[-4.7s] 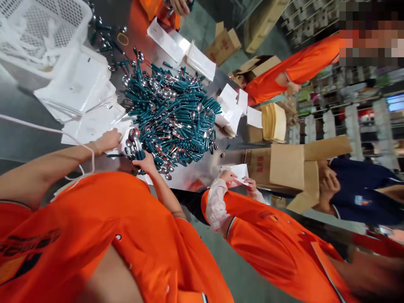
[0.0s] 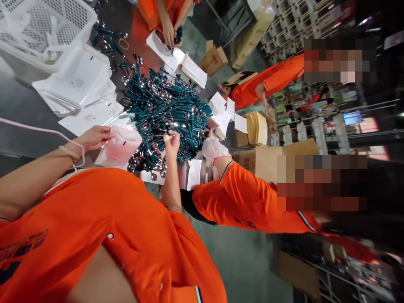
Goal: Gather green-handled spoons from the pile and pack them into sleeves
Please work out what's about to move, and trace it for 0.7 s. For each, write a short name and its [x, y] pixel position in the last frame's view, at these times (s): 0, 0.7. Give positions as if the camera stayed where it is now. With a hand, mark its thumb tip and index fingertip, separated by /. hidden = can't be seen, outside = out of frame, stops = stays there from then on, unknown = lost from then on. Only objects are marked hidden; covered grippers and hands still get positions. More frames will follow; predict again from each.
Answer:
left hand: [119, 138]/[114, 135] [113, 132]/[114, 130]

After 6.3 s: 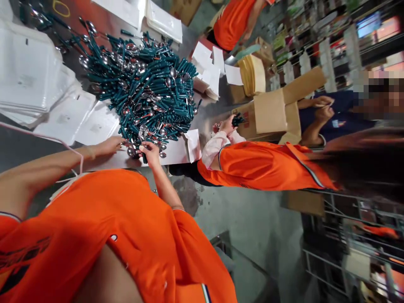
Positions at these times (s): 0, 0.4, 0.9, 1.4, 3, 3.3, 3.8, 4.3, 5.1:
bunch of green-handled spoons: [132, 150] [116, 131] [114, 153] [106, 154] [110, 146] [109, 152] [109, 149] [107, 153] [96, 148]
left hand: [123, 141]/[124, 135] [119, 134]/[110, 117] [110, 129]/[110, 126] [111, 131]/[114, 130] unknown
right hand: [137, 145]/[141, 144] [116, 138]/[114, 134] [112, 151]/[108, 147] [152, 146]/[149, 139] [108, 163]/[103, 162] [110, 162]/[108, 160] [110, 163]/[105, 160] [115, 160]/[107, 156] [136, 156]/[135, 155]

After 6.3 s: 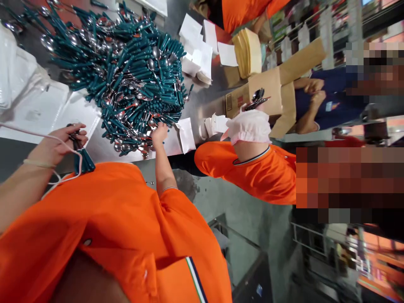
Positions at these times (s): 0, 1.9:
bunch of green-handled spoons: [80, 151] [96, 149]
left hand: [84, 127]/[81, 126] [104, 122]/[110, 125]
right hand: [158, 129]/[157, 126] [96, 127]/[96, 124]

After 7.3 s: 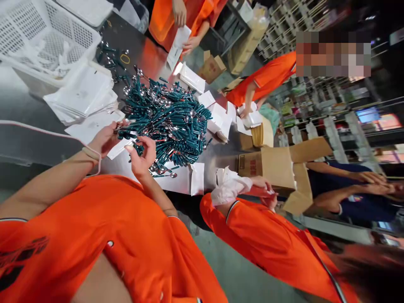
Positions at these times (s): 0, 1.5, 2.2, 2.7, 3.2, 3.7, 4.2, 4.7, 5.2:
bunch of green-handled spoons: [126, 132] [131, 137] [126, 157] [142, 160] [132, 154] [121, 159] [119, 156] [118, 157] [121, 151]
white packaging sleeve: [117, 146] [117, 146] [117, 146] [117, 141] [87, 147] [84, 151] [81, 154] [86, 157] [108, 158]
left hand: [115, 123]/[120, 117] [121, 110]/[121, 115] [131, 139]/[126, 141] [117, 149]/[117, 145] [114, 151]/[111, 150] [111, 154]/[109, 154] [112, 157]/[112, 157] [120, 147]/[117, 144] [126, 142]/[121, 141]
right hand: [124, 142]/[135, 137] [124, 145]/[137, 134] [125, 168]/[129, 162] [139, 165]/[140, 161] [133, 168]/[136, 163] [130, 169]/[131, 165] [129, 158]/[130, 156] [123, 154]/[124, 156] [118, 148]/[117, 145]

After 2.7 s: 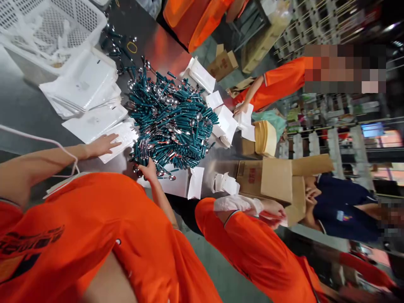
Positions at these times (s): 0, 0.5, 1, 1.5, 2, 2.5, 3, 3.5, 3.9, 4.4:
bunch of green-handled spoons: [142, 160] [132, 153] [121, 157] [119, 154] [117, 156] [121, 151] [128, 143] hidden hidden hidden
white packaging sleeve: [117, 141] [86, 147] [82, 151] [78, 155] [84, 158] [107, 164] [112, 157] [111, 156] [114, 158] [114, 159]
left hand: [116, 147]/[117, 143] [114, 149]/[111, 148] [110, 152]/[108, 152] [112, 155]/[111, 156] [120, 145]/[117, 142] [126, 143]/[122, 141] [119, 133]/[110, 135] [111, 137]/[110, 137] [110, 142]/[110, 146] [121, 136]/[114, 140]
right hand: [139, 166]/[140, 161] [133, 167]/[136, 162] [129, 169]/[130, 164] [129, 157]/[130, 155] [123, 153]/[124, 154] [118, 149]/[117, 144] [134, 149]/[135, 146] [136, 150]/[136, 154] [136, 152]/[137, 157] [136, 142]/[132, 140]

